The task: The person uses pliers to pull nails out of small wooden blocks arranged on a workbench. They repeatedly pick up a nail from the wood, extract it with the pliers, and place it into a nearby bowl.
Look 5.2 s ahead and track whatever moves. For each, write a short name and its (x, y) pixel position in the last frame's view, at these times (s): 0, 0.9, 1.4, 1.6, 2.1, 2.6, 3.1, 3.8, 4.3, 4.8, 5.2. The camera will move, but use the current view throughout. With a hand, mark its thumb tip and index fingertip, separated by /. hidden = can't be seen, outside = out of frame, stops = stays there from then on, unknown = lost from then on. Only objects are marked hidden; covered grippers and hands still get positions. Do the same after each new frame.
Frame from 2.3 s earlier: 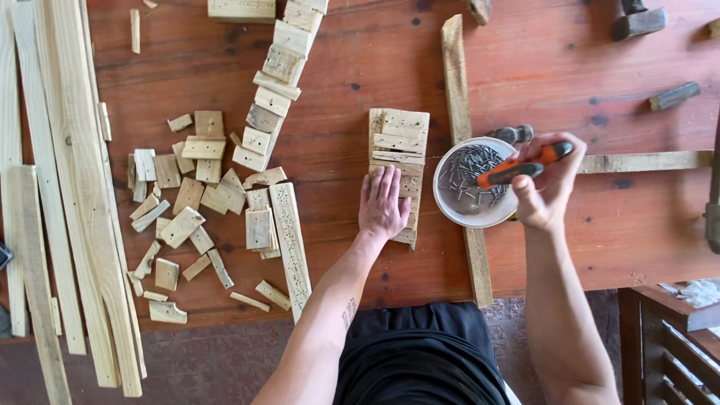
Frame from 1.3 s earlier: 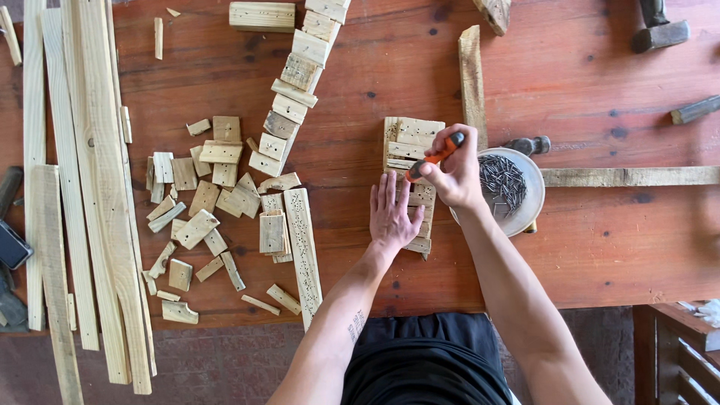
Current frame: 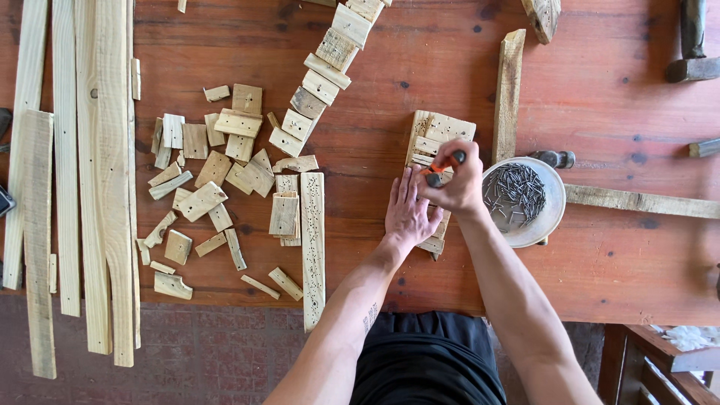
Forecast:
orange and black pliers: (442, 168) (555, 203) (566, 222) (557, 219) (478, 180) (470, 178) (479, 182) (470, 183) (469, 181) (460, 180) (472, 182)
left hand: (440, 207)/(431, 178) (439, 208)/(431, 176) (435, 207)/(432, 176) (433, 209)/(430, 180) (472, 224)/(456, 187) (486, 216)/(451, 186) (481, 208)/(475, 186) (471, 207)/(459, 188) (459, 204)/(458, 183) (432, 212)/(433, 166) (438, 199)/(432, 165)
right hand: (416, 175)/(446, 153) (567, 194)/(590, 190) (613, 215)/(629, 221) (601, 211)/(619, 217) (511, 173)/(529, 174) (497, 179)/(515, 180) (495, 188)/(510, 191) (481, 187)/(493, 194) (448, 191)/(487, 175) (444, 189)/(473, 175) (453, 191)/(489, 181)

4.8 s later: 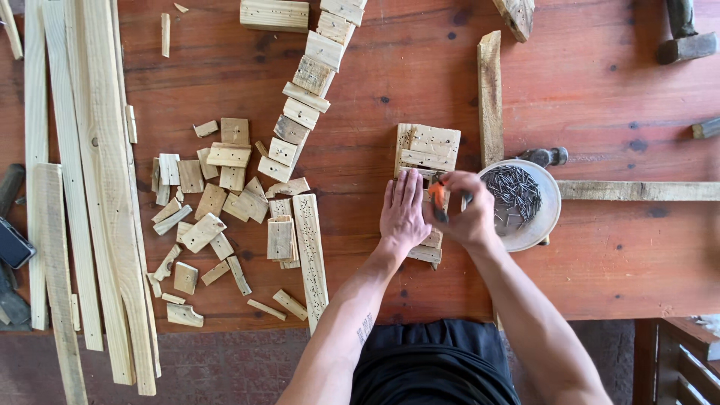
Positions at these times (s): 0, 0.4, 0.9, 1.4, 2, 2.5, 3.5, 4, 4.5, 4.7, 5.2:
orange and black pliers: (441, 194) (453, 195) (477, 186) (552, 216) (563, 214) (441, 164) (416, 172) (427, 164) (414, 192) (414, 179) (413, 195)
left hand: (426, 222)/(421, 177) (430, 208)/(420, 176) (433, 206)/(421, 176) (434, 206)/(421, 176) (430, 206)/(419, 177) (432, 203)/(421, 176) (421, 205)/(412, 174) (432, 202)/(419, 174) (433, 208)/(419, 177) (430, 212)/(421, 177) (425, 215)/(421, 183)
right hand: (427, 204)/(453, 188) (435, 205)/(469, 193) (474, 177)/(508, 179) (559, 244)/(590, 203) (602, 227)/(599, 196) (455, 167)/(451, 144) (408, 221)/(420, 151) (409, 175)/(432, 149) (398, 203)/(408, 179) (402, 184)/(424, 168) (400, 203)/(421, 191)

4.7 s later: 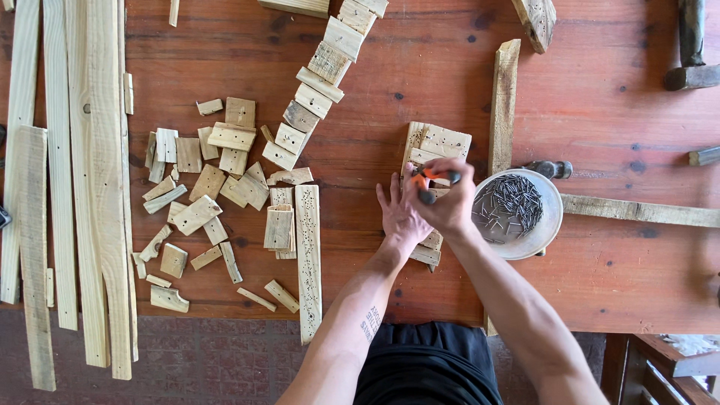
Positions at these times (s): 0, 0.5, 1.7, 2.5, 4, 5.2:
orange and black pliers: (426, 180) (424, 196) (527, 203) (590, 258) (538, 277) (472, 221)
short board with nailed wooden blocks: (430, 195) (430, 195) (430, 195) (430, 195) (428, 201) (416, 242)
left hand: (432, 214)/(426, 179) (427, 216)/(425, 184) (444, 203)/(429, 170) (441, 206)/(433, 177) (451, 160)/(455, 127) (430, 241)/(425, 210)
right hand: (413, 184)/(438, 170) (409, 202)/(433, 192) (509, 230)/(571, 194) (630, 285)/(628, 245) (575, 307)/(568, 268) (490, 246)/(494, 206)

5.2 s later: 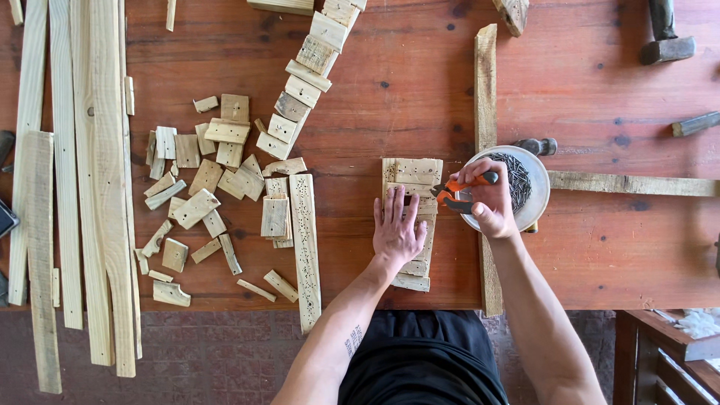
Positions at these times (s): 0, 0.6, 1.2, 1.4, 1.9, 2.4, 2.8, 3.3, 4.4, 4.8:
orange and black pliers: (457, 191) (457, 186) (454, 189) (452, 189) (448, 186) (438, 206) (438, 212) (508, 203) (433, 192) (405, 183)
right hand: (475, 212)/(478, 176) (487, 188)/(469, 166) (471, 194)/(463, 183) (459, 199)/(460, 178) (420, 192)/(442, 172) (423, 221)/(438, 195) (427, 228)/(447, 214) (505, 261)/(576, 228) (441, 200)/(447, 175) (398, 197)/(404, 170)

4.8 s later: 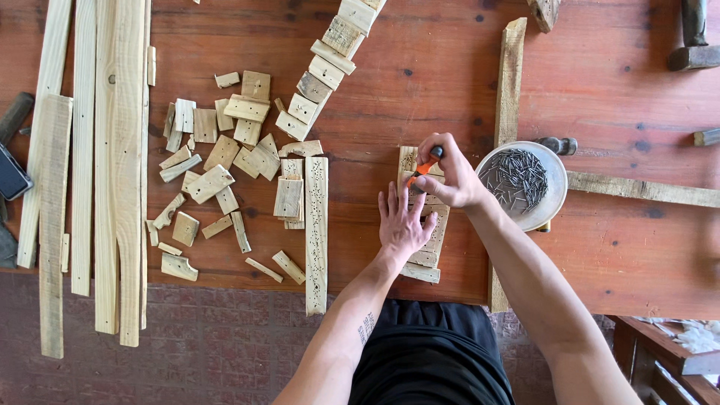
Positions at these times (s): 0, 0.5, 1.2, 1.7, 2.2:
orange and black pliers: (424, 169) (423, 175) (436, 176) (434, 175) (422, 189)
right hand: (416, 182)/(424, 156) (426, 176)/(410, 168) (431, 170)/(455, 158) (419, 173)/(478, 139) (407, 203)/(423, 183)

